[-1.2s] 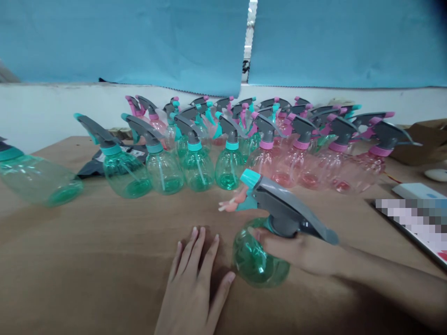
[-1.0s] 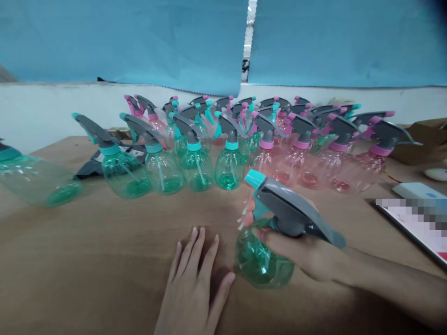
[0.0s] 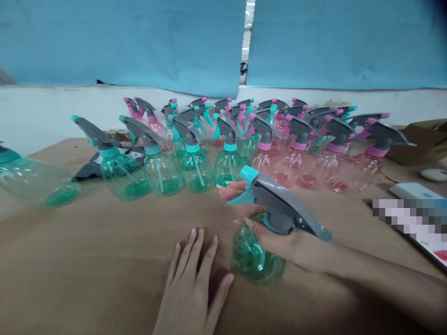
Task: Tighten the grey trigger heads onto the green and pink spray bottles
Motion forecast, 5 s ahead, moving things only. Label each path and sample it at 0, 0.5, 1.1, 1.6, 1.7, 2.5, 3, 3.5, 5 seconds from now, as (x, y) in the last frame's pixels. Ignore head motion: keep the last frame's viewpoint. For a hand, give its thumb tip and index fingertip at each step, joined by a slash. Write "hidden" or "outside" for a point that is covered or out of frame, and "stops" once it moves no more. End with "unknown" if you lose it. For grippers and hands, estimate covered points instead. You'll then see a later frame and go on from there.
right hand: (250, 223)/(221, 196) (247, 221)/(221, 194) (253, 231)/(225, 194) (264, 236)/(247, 215) (263, 236)/(250, 217) (253, 222)/(225, 184) (254, 225)/(232, 190) (253, 225)/(233, 190) (253, 213)/(236, 186)

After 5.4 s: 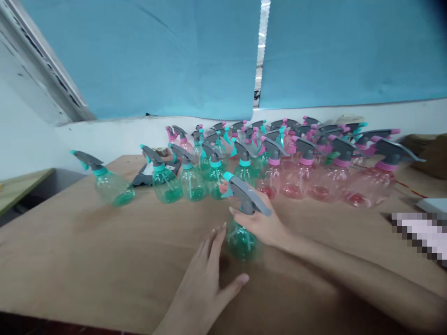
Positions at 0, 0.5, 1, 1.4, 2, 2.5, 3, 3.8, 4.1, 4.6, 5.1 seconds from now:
green spray bottle with grey trigger head: (243, 221) (150, 237) (117, 209) (130, 192) (134, 186) (135, 181) stops
green spray bottle with grey trigger head: (164, 178) (164, 178) (164, 178) (164, 178) (163, 185) (170, 210) (238, 219) (280, 222) (281, 217) (283, 214) (287, 218)
left hand: (235, 270)/(226, 228) (159, 255)/(138, 232) (119, 220)/(104, 204) (133, 202)/(117, 187) (141, 196)/(118, 178) (167, 230)/(154, 206) (237, 244)/(227, 213) (274, 259)/(266, 215) (259, 278)/(258, 236) (257, 274)/(252, 241) (257, 271)/(252, 241)
right hand: (233, 213)/(221, 189) (121, 225)/(123, 204) (117, 189)/(124, 177) (142, 165)/(152, 152) (151, 164)/(159, 162) (150, 187)/(158, 182) (233, 216)/(236, 197) (275, 211)/(264, 194) (275, 205)/(258, 184) (278, 204)/(263, 187) (282, 207)/(272, 197)

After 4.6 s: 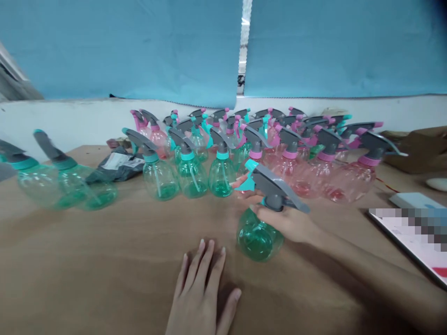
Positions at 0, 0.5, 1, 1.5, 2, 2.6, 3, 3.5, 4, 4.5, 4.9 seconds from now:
right hand: (256, 208)/(238, 187) (260, 212)/(247, 201) (256, 212)/(241, 191) (254, 211)/(237, 183) (256, 211)/(237, 182) (254, 210)/(238, 180) (258, 214)/(242, 194) (259, 215)/(238, 182) (258, 213)/(236, 181) (255, 209)/(245, 191) (255, 209)/(243, 192)

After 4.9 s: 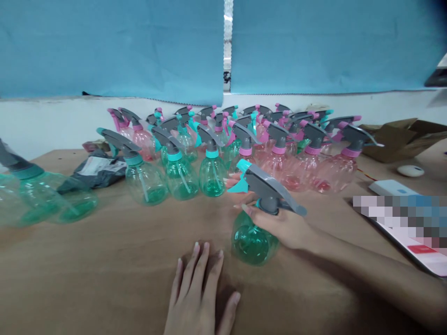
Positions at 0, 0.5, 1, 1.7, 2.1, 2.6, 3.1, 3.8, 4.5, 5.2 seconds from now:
right hand: (247, 208)/(234, 192) (248, 209)/(235, 189) (250, 214)/(242, 199) (244, 209)/(229, 181) (244, 210)/(230, 179) (246, 210)/(231, 188) (245, 210)/(230, 183) (247, 211)/(230, 184) (250, 213)/(237, 196) (245, 211)/(232, 180)

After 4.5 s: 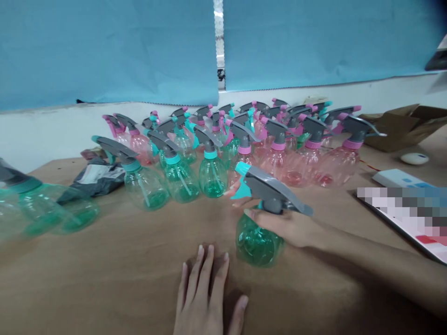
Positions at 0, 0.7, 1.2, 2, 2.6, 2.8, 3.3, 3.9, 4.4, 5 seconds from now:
green spray bottle with grey trigger head: (263, 221) (262, 221) (263, 221) (264, 221) (265, 223) (265, 223) (262, 224) (223, 243) (126, 260) (120, 252)
left hand: (233, 294)/(227, 257) (233, 295)/(227, 258) (233, 295)/(227, 257) (233, 295)/(227, 257) (233, 295)/(227, 257) (233, 293)/(226, 256) (235, 296)/(227, 258) (204, 317)/(201, 269) outside/(129, 305) outside/(102, 302)
right hand: (252, 213)/(238, 198) (247, 211)/(232, 181) (247, 212)/(232, 185) (249, 215)/(231, 180) (253, 217)/(243, 207) (252, 219)/(229, 189) (243, 217)/(228, 182) (200, 235)/(189, 195) (67, 251)/(104, 211) (102, 290)/(137, 229)

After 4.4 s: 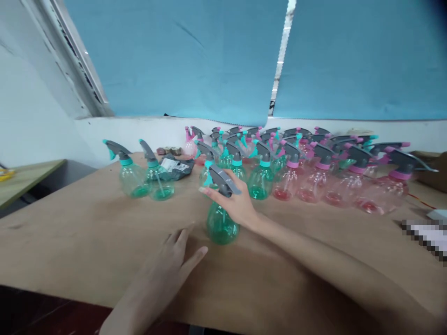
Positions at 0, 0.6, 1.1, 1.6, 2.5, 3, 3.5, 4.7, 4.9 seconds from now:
green spray bottle with grey trigger head: (223, 209) (212, 208) (182, 187) (183, 180) (184, 173) stops
green spray bottle with grey trigger head: (208, 167) (208, 167) (208, 167) (208, 167) (208, 167) (210, 176) (213, 208) (294, 212) (294, 207)
left hand: (177, 258)/(199, 252) (188, 268)/(186, 242) (191, 272)/(185, 245) (189, 272)/(185, 242) (196, 254)/(195, 228) (193, 248)/(192, 221) unknown
right hand: (203, 192)/(213, 178) (206, 224)/(218, 198) (170, 195)/(188, 180) (177, 185)/(191, 169) (213, 184)/(217, 176) (201, 177)/(218, 166) (205, 221)/(222, 201) (280, 206)/(272, 183) (281, 198)/(276, 175)

